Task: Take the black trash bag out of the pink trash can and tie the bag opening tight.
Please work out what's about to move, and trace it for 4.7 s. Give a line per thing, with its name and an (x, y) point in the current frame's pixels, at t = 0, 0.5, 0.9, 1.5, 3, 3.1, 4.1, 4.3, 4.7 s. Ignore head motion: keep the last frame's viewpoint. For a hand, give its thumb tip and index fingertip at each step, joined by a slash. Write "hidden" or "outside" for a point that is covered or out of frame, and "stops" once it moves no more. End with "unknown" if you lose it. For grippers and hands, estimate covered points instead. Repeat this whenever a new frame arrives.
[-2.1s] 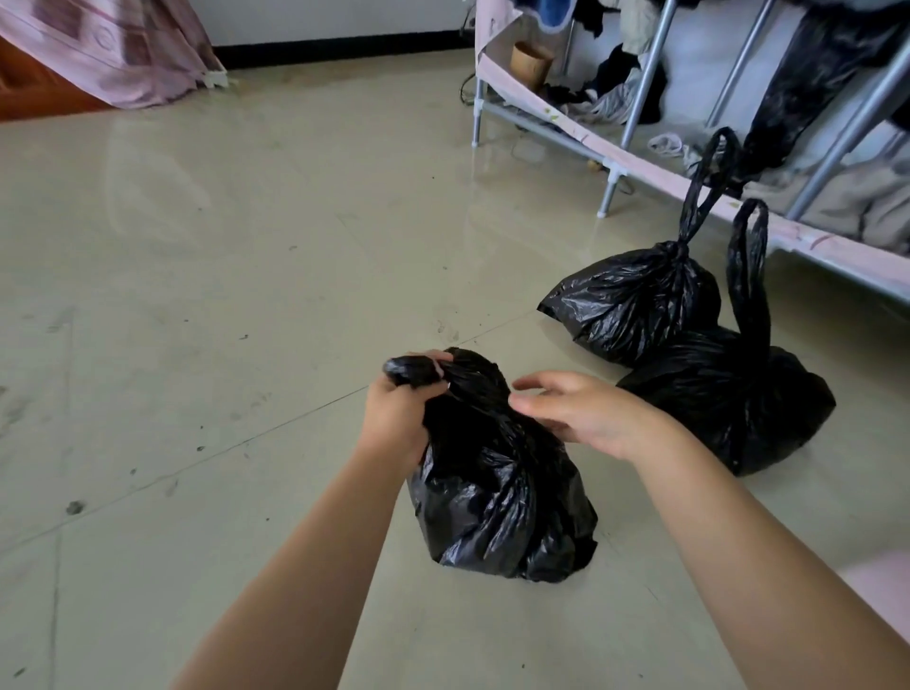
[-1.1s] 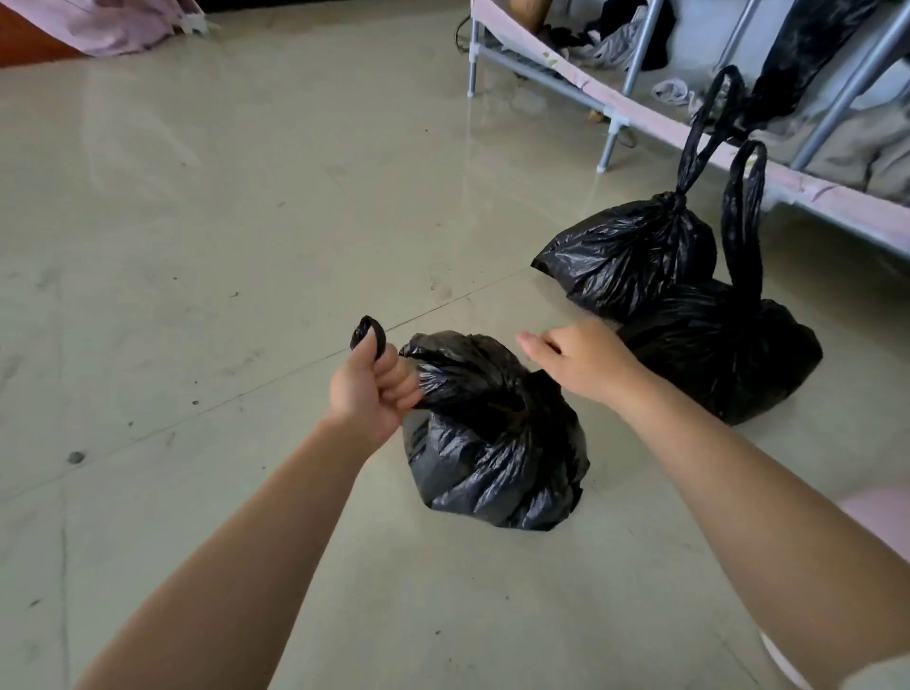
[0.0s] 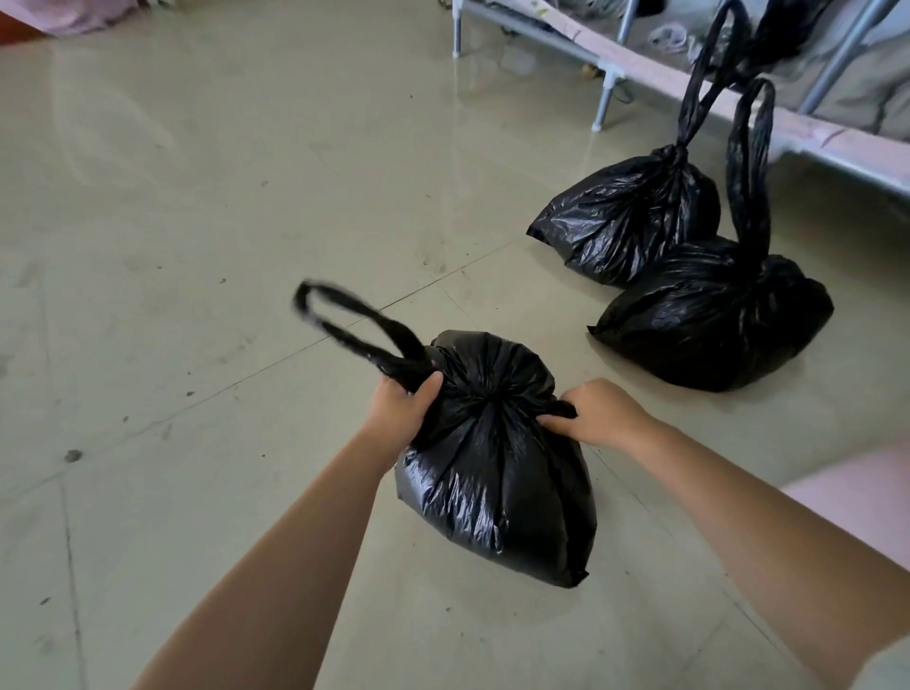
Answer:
black trash bag: (495, 462) (445, 468) (431, 505) (440, 508) (463, 433) (464, 434) (502, 506) (504, 504) (510, 501)
left hand: (439, 370)/(442, 366) (515, 356)/(511, 394) (456, 387)/(418, 394) (514, 443)/(450, 448) (444, 395)/(430, 378) (445, 408)/(426, 389) (440, 383)/(441, 367) (457, 411)/(469, 411) (449, 411)/(459, 386)
right hand: (531, 414)/(575, 424) (528, 425)/(551, 433) (559, 347)/(560, 374) (548, 313)/(550, 328) (500, 451)/(517, 482) (512, 446)/(550, 470) (482, 412)/(485, 415) (493, 428)/(488, 431) (488, 422)/(493, 427)

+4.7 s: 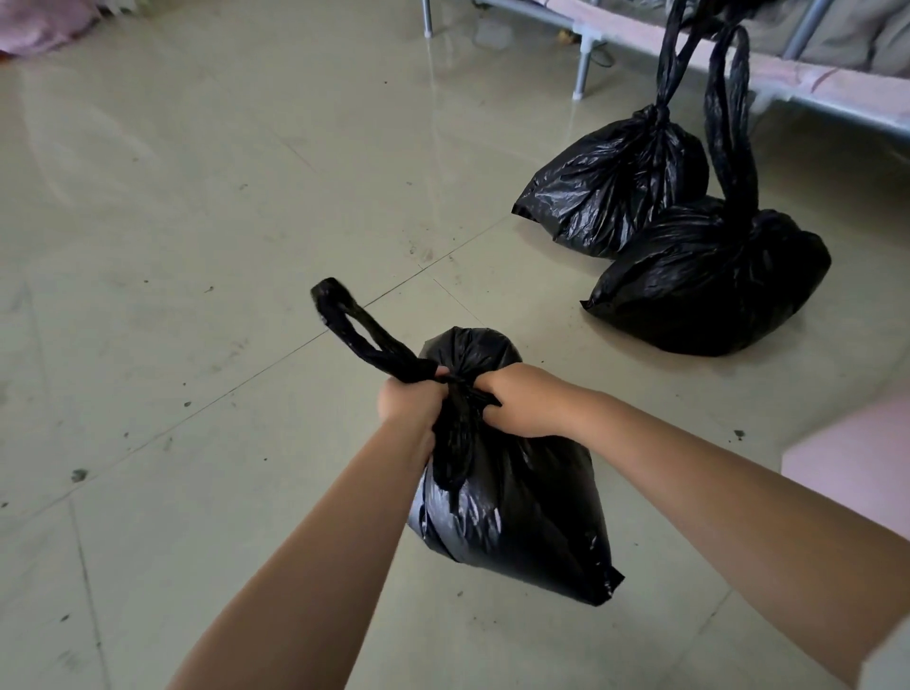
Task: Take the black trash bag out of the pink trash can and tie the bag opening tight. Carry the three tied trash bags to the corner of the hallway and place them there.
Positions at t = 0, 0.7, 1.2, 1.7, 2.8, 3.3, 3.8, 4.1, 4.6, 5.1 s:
black trash bag: (509, 484) (500, 486) (502, 489) (502, 491) (478, 489) (371, 326) (499, 200) (518, 191) (522, 191) (519, 199)
black trash bag: (710, 277) (710, 277) (710, 277) (710, 277) (710, 277) (710, 277) (704, 269) (701, 274) (690, 278) (697, 250)
black trash bag: (614, 184) (614, 184) (614, 184) (614, 184) (614, 184) (614, 184) (614, 184) (614, 184) (614, 184) (611, 155)
left hand: (442, 398)/(449, 373) (447, 384)/(448, 375) (460, 399)/(450, 388) (375, 319)/(393, 349) (403, 297)/(385, 314) outside/(442, 35) (553, 73)/(534, 91) (575, 62)/(554, 77) (578, 78)/(563, 92) (575, 61)/(556, 79)
right hand: (481, 406)/(487, 410) (479, 421)/(482, 415) (484, 372)/(449, 350) (497, 382)/(507, 379) (524, 402)/(532, 394) (633, 126)/(664, 136) (698, 45)/(709, 59) (702, 36)/(683, 45) (696, 21)/outside outside

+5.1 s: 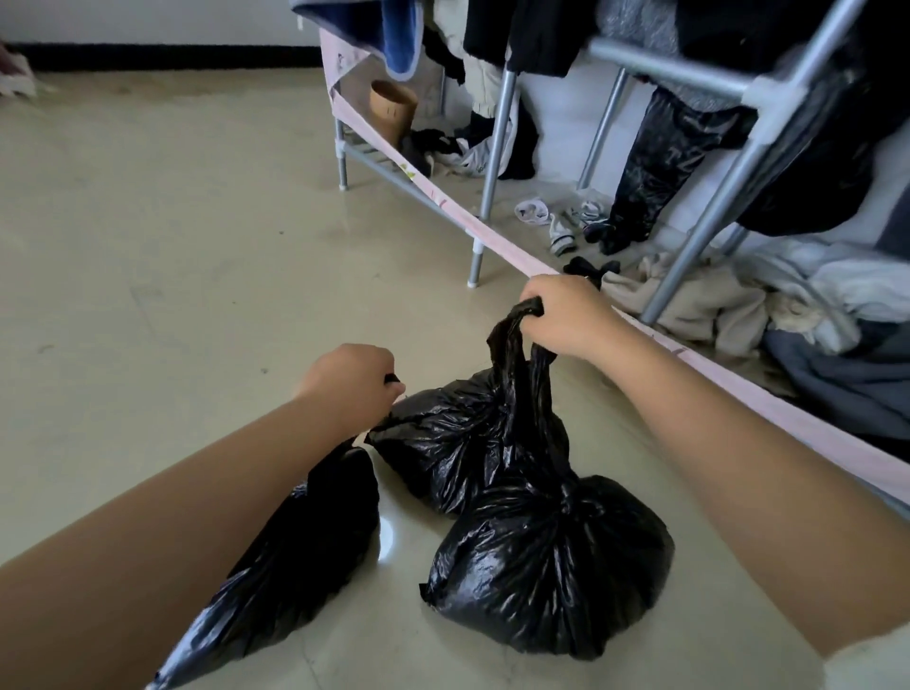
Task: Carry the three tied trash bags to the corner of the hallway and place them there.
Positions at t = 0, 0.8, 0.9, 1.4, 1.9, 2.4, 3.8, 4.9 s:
black trash bag: (291, 562) hidden hidden hidden hidden hidden hidden outside
black trash bag: (550, 565) hidden hidden hidden hidden hidden hidden outside
black trash bag: (455, 441) outside hidden hidden hidden hidden hidden outside

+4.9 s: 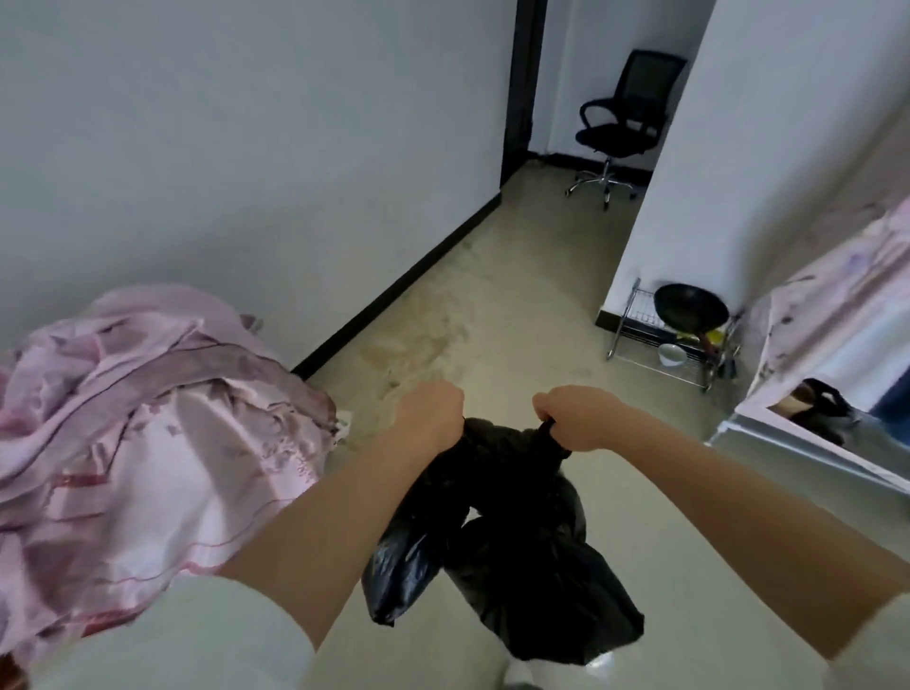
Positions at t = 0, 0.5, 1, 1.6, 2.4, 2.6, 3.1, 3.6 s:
black trash bag: (417, 541) (468, 251) (488, 162) (523, 127) (505, 144) (500, 161) (498, 177) (499, 169)
black trash bag: (547, 590) (541, 265) (536, 175) (558, 135) (524, 145) (518, 161) (521, 177) (519, 161)
black trash bag: (515, 472) (514, 240) (524, 162) (546, 132) (510, 151) (502, 168) (501, 186) (501, 186)
left hand: (453, 410)/(442, 413) (475, 198)/(466, 206) (502, 131)/(499, 135) (518, 115)/(514, 119) (505, 148)/(503, 153) (503, 165)/(501, 170) (507, 180)/(501, 183) (507, 166)/(503, 169)
right hand: (559, 421)/(554, 418) (535, 190)/(534, 188) (541, 126)/(540, 126) (549, 105)/(546, 106) (527, 143)/(524, 141) (522, 156)/(520, 158) (526, 164)/(518, 168) (513, 154)/(511, 159)

